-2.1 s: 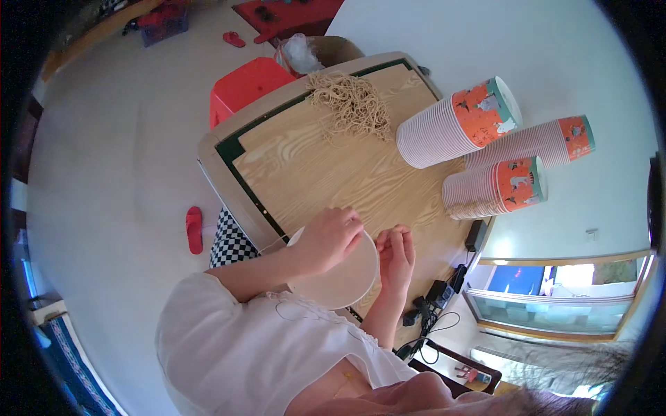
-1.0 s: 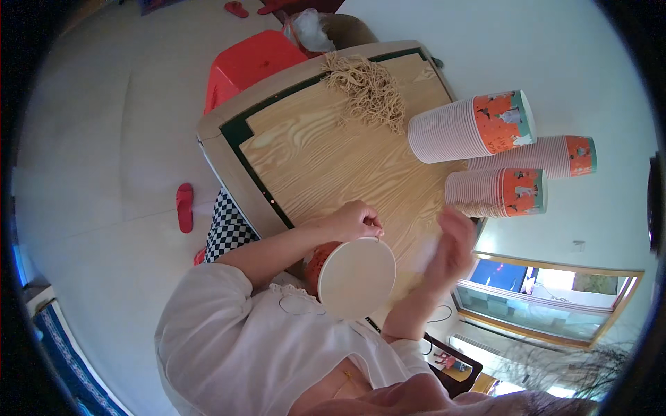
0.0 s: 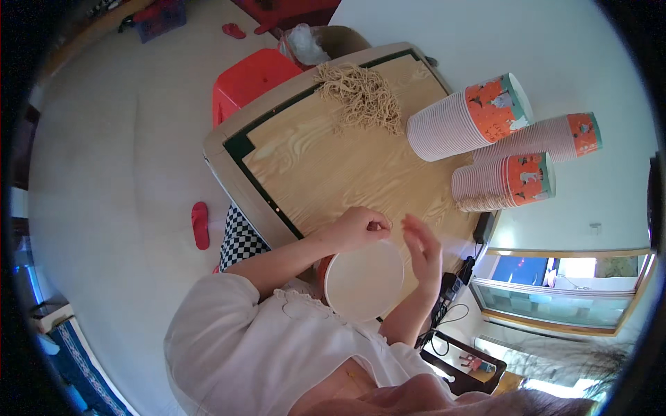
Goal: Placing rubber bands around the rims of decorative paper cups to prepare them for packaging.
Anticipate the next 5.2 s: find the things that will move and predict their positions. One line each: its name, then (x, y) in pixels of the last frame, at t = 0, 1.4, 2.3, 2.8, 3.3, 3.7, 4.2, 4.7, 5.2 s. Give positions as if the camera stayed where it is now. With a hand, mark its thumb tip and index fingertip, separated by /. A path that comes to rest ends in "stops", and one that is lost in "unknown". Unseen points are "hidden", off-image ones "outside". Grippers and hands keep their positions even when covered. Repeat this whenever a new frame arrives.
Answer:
left hand: (388, 236)/(387, 233) (386, 241)/(383, 239) (389, 242)/(387, 238) (385, 239)/(381, 236) (384, 240)/(381, 237) (383, 239)/(378, 236) (381, 240)/(377, 236) (373, 239)/(372, 234) (372, 242)/(372, 239)
right hand: (406, 235)/(407, 220) (424, 345)/(427, 338) (466, 330)/(471, 315) (395, 246)/(395, 243) (393, 243)/(394, 234) (402, 242)/(399, 245) (408, 239)/(405, 244) (391, 237)/(390, 238) (380, 232)/(379, 237)

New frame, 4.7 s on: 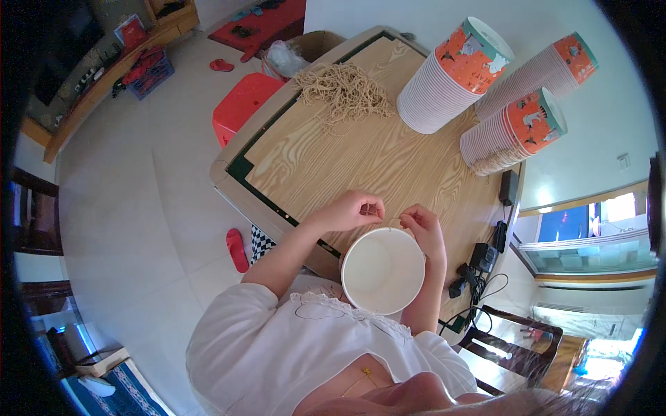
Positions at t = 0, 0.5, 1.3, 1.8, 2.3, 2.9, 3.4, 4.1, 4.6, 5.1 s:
thin tan string: (392, 218) (389, 221) (390, 219) (397, 218) (392, 221) (393, 221) (392, 223) (377, 219) stops
left hand: (381, 223)/(379, 218) (384, 226)/(384, 224) (386, 218)/(382, 222) (387, 213)/(396, 216) (387, 224)/(391, 220) (388, 224)/(389, 221) (389, 225)/(390, 221) (366, 208)/(366, 208) (370, 204)/(371, 204) (373, 217)/(376, 211)
right hand: (403, 217)/(403, 219) (392, 216)/(392, 220) (395, 216)/(394, 220) (403, 224)/(404, 224) (394, 224)/(396, 223) (399, 222)/(400, 221) (397, 222)/(398, 220) (388, 226)/(390, 215) (386, 218)/(387, 210) (384, 220)/(384, 218)

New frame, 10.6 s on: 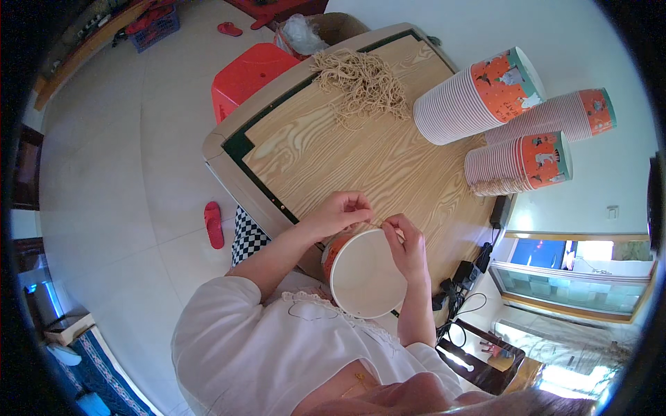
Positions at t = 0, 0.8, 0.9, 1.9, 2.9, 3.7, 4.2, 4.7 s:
thin tan string: (377, 223) (384, 224) (384, 224) (378, 224) (383, 226) (387, 228) stops
left hand: (371, 217)/(371, 217) (379, 226)/(379, 219) (379, 224)/(382, 213) (367, 214)/(368, 212) (376, 222)/(378, 219) (383, 220)/(390, 216) (383, 224)/(388, 222) (388, 228)/(389, 228)

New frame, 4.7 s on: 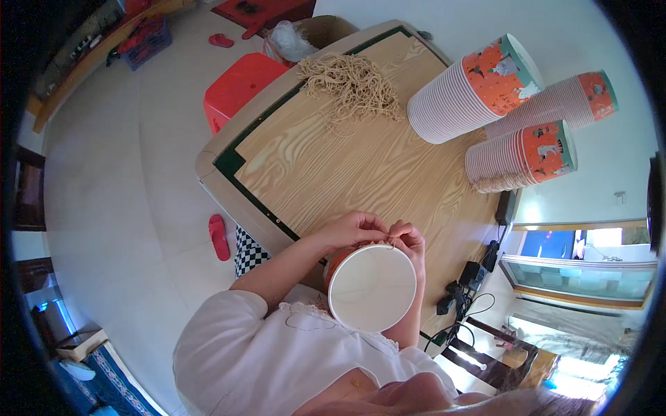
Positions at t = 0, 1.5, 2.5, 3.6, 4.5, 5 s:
thin tan string: (387, 239) (383, 229) (382, 224) (387, 220) (391, 218) (393, 222)
left hand: (385, 236)/(387, 235) (376, 226)/(379, 224) (382, 216)/(380, 217) (390, 205)/(388, 205) (389, 207)/(387, 211) (392, 222)/(390, 224)
right hand: (389, 239)/(392, 238) (383, 227)/(387, 221) (386, 222)/(390, 214) (396, 216)/(389, 219) (400, 213)/(397, 214) (400, 213)/(398, 214)

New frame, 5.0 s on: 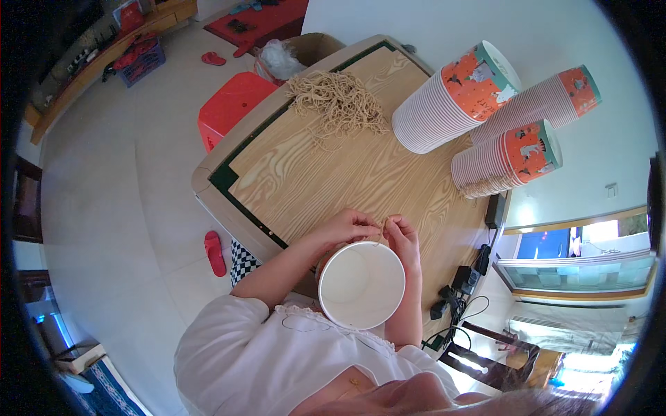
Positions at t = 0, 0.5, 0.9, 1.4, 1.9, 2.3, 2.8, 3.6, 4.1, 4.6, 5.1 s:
left hand: (379, 230)/(378, 233) (379, 220)/(379, 220) (380, 218)/(379, 218) (378, 216)/(377, 215) (363, 212)/(361, 209) (366, 228)/(363, 225) (367, 229)/(365, 225) (369, 236)/(378, 225) (380, 240)/(380, 238) (378, 236)/(379, 233) (382, 226)/(384, 223)
right hand: (388, 221)/(385, 222) (384, 224)/(380, 231) (384, 224)/(381, 230) (383, 224)/(380, 227) (376, 236)/(374, 242) (377, 240)/(379, 231) (378, 247)/(375, 243) (390, 246)/(391, 238) (383, 244)/(384, 234) (383, 244)/(384, 236) (384, 236)/(385, 230)

